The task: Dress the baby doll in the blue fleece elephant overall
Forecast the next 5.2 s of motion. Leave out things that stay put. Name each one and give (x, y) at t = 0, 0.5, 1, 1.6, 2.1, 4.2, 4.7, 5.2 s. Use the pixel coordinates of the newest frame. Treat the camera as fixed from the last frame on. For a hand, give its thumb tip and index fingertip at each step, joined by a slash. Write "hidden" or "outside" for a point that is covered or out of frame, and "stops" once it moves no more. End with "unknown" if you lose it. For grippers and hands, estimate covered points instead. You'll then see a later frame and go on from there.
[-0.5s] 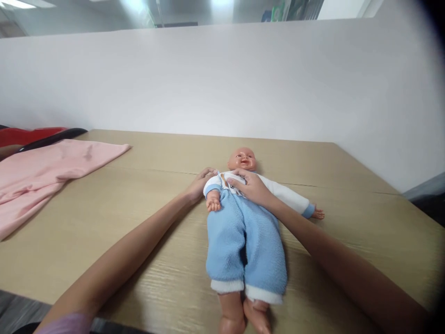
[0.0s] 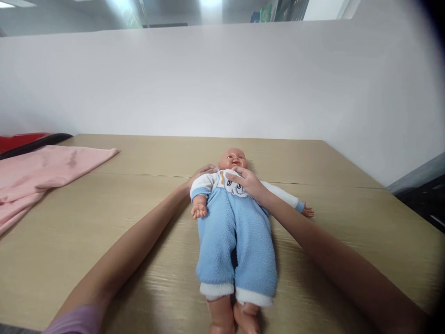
blue fleece elephant overall: (235, 226) (236, 227) (235, 226) (237, 225) (235, 226) (235, 233) (237, 237) (239, 236)
right hand: (224, 174)/(227, 177) (228, 178)/(236, 181) (245, 189)/(254, 193) (246, 187)/(257, 192) (297, 215)/(294, 201) (266, 175)/(261, 183) unknown

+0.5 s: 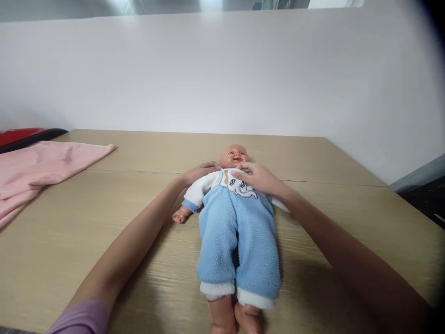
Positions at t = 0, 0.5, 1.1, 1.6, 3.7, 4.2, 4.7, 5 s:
blue fleece elephant overall: (238, 225) (237, 225) (238, 224) (237, 225) (236, 232) (238, 236) stops
right hand: (230, 176)/(237, 178) (247, 187)/(255, 191) (248, 185)/(259, 190) (299, 213)/(296, 199) (269, 172)/(262, 180) unknown

